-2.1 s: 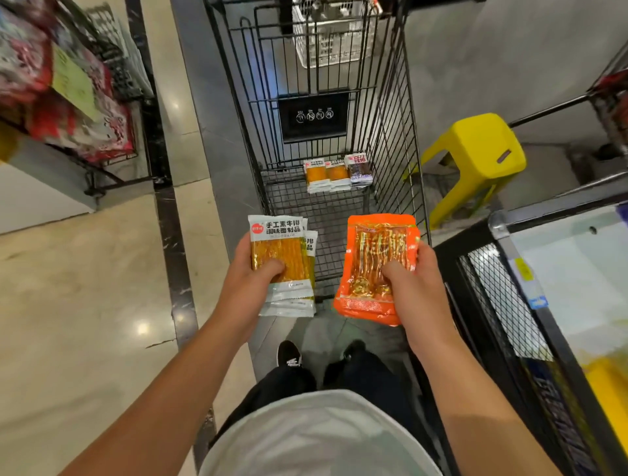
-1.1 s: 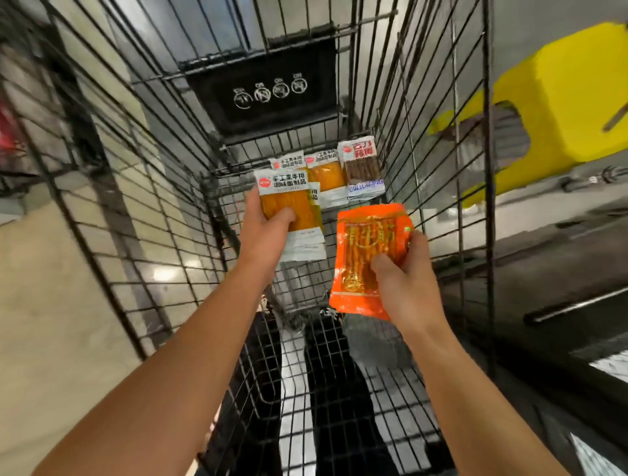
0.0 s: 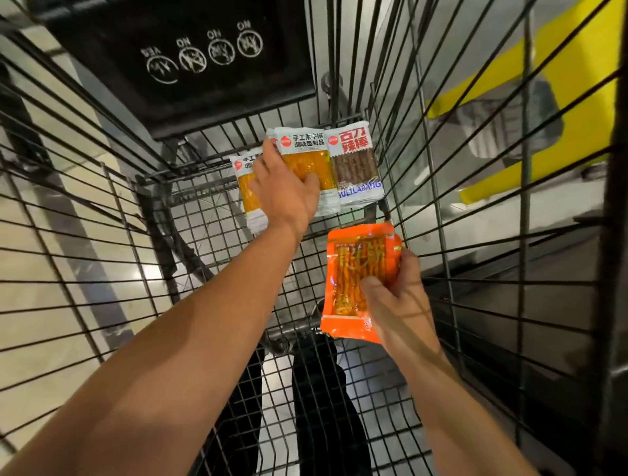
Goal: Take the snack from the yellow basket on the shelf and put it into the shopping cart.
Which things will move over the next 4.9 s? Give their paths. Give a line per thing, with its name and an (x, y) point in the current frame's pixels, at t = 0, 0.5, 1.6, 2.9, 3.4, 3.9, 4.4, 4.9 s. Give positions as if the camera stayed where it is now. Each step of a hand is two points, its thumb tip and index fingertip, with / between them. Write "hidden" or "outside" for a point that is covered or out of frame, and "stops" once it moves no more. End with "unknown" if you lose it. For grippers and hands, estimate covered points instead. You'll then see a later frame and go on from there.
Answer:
stack of orange snack packets: (360, 281) (362, 282) (344, 288) (367, 241) (365, 243) (367, 258) stops
left hand: (312, 173)/(271, 138) (319, 208)/(316, 156) (318, 262)/(330, 264) (368, 234)/(353, 230) (354, 247)/(348, 249) (316, 392)/(309, 345) unknown
right hand: (369, 281)/(378, 250) (358, 274)/(379, 249) (357, 295)/(359, 252) (367, 324)/(379, 300) (361, 335)/(390, 301) (349, 429)/(380, 369) unknown

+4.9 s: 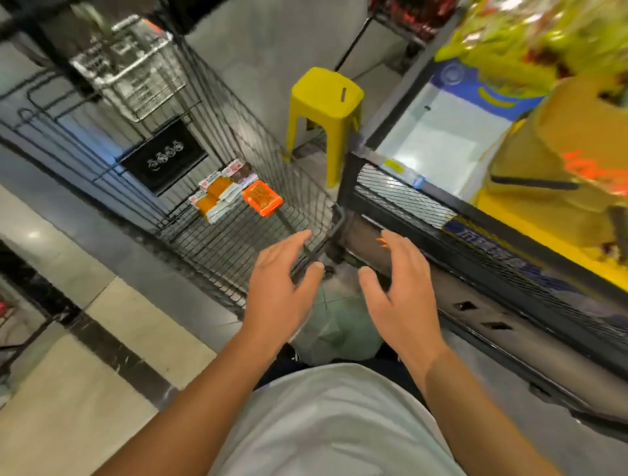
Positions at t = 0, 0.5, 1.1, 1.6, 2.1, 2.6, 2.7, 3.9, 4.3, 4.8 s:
stack of orange snack packets: hidden (557, 165) (557, 165) (557, 165) (554, 153) (564, 151) (571, 151) outside (624, 63) (602, 66)
stack of orange snack packets: hidden (610, 182) (610, 182) (610, 182) (610, 182) (610, 182) (610, 182) (610, 182) (610, 182) (570, 177)
left hand: (316, 262)/(310, 229) (573, 239)/(553, 201) (624, 134)/(620, 101) (547, 122)/(545, 97) (551, 120)/(549, 93) (554, 119)/(552, 92) (553, 121)/(550, 93) outside (586, 87)/(599, 64) (568, 89)/(580, 66)
right hand: (364, 268)/(381, 233) (618, 261)/outside outside (545, 176)/(583, 170) (544, 166)/(553, 169) (563, 164)/(574, 168) (573, 163)/(586, 163) outside (591, 178)/(617, 182) (539, 159)/(557, 168)

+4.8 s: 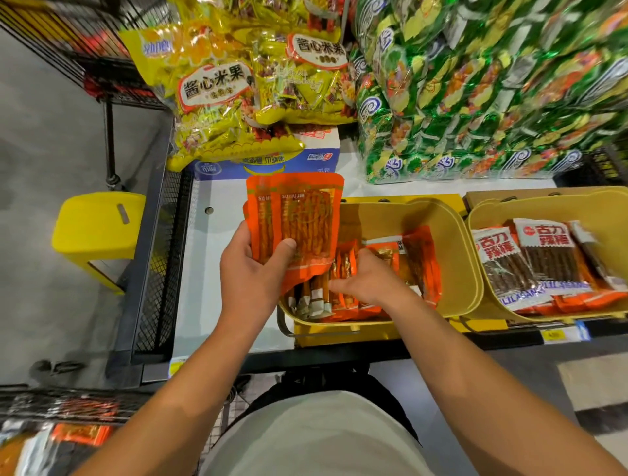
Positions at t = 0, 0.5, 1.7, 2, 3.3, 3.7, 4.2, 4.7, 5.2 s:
stack of orange snack packets: (294, 226) (299, 229) outside outside outside outside outside (35, 471) (64, 434)
stack of orange snack packets: (358, 275) (373, 265) outside outside outside outside (102, 469) (107, 460) (106, 459)
left hand: (287, 239)/(281, 214) (291, 240)/(284, 215) outside outside outside outside outside (47, 464)/(47, 460) (81, 438)/(83, 438)
right hand: (319, 282)/(345, 259) (379, 261)/(387, 249) (331, 466)/(319, 463) outside outside outside/(81, 456) (114, 463)/(106, 453) (116, 456)/(110, 446) (118, 447)/(111, 445)

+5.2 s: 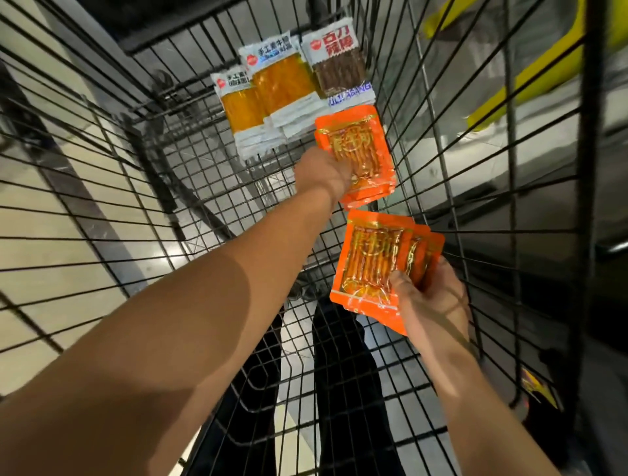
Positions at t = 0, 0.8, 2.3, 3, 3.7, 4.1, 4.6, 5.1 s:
stack of orange snack packets: (384, 268) (366, 267) (349, 208) (362, 153) (369, 152) (366, 159) stops
left hand: (342, 170)/(342, 172) (335, 237)/(346, 221) (334, 205)/(333, 184) (360, 150)/(344, 145) (356, 161)/(341, 163) (345, 215)/(328, 201) outside/(286, 444) unknown
right hand: (395, 267)/(404, 266) (379, 271)/(377, 241) (355, 210)/(378, 178) (370, 248)/(406, 206) (367, 249)/(404, 207) (368, 269)/(403, 217) outside/(445, 475) unknown

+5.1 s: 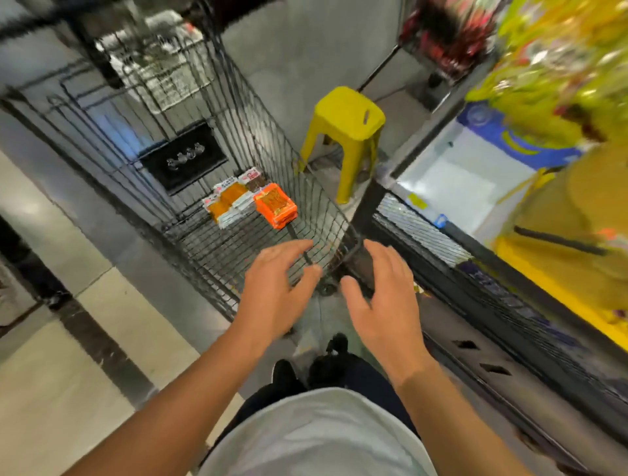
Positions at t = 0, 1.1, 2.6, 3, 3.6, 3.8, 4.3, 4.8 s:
white and amber snack packet: hidden outside (619, 189) outside (573, 132) (570, 132) (576, 134) (591, 126)
bunch of white and amber snack packets: hidden (556, 209) (556, 209) (556, 209) (556, 209) (560, 212) (547, 218) (580, 210)
left hand: (314, 265)/(313, 241) outside (575, 176)/(582, 155) outside (549, 138)/(558, 134) (547, 138)/(559, 132) (551, 143)/(563, 137) (564, 131)/(584, 125)
right hand: (347, 277)/(365, 242) outside (613, 207)/(613, 190) outside (551, 186)/(544, 200) (547, 207)/(549, 215) (543, 221)/(553, 225) (584, 210)/(576, 205)

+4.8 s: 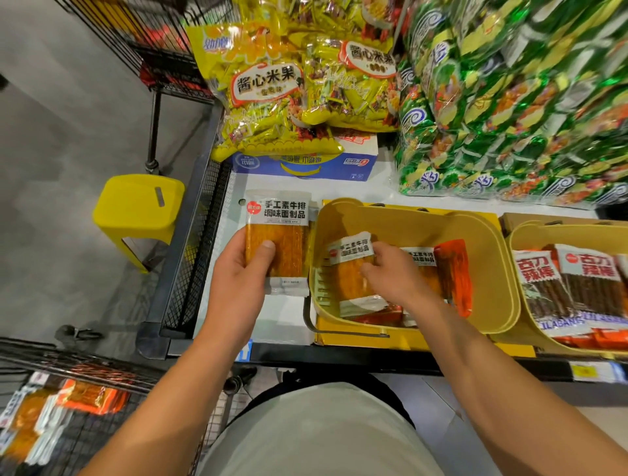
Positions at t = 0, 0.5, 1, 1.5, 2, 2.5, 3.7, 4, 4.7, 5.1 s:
white and amber snack packet: (277, 242) (332, 218) (348, 218) (342, 208) (329, 198) (326, 204) outside outside outside hidden
bunch of white and amber snack packets: (354, 275) (404, 230) (377, 245) (374, 235) (368, 226) (365, 229) outside outside outside outside
stack of orange snack packets: (454, 276) (454, 276) (454, 276) (454, 276) (434, 254) (431, 263) outside outside outside outside
left hand: (268, 239)/(281, 225) (320, 222)/(330, 200) (363, 262)/(349, 214) (358, 245)/(346, 205) (353, 240)/(337, 202) (348, 243)/(335, 204) outside outside outside outside
right hand: (362, 262)/(356, 253) (420, 232)/(411, 222) (387, 248)/(386, 233) (427, 269)/(457, 251) (439, 257)/(445, 258) (438, 253)/(435, 244) (263, 472)/(245, 475) outside outside outside

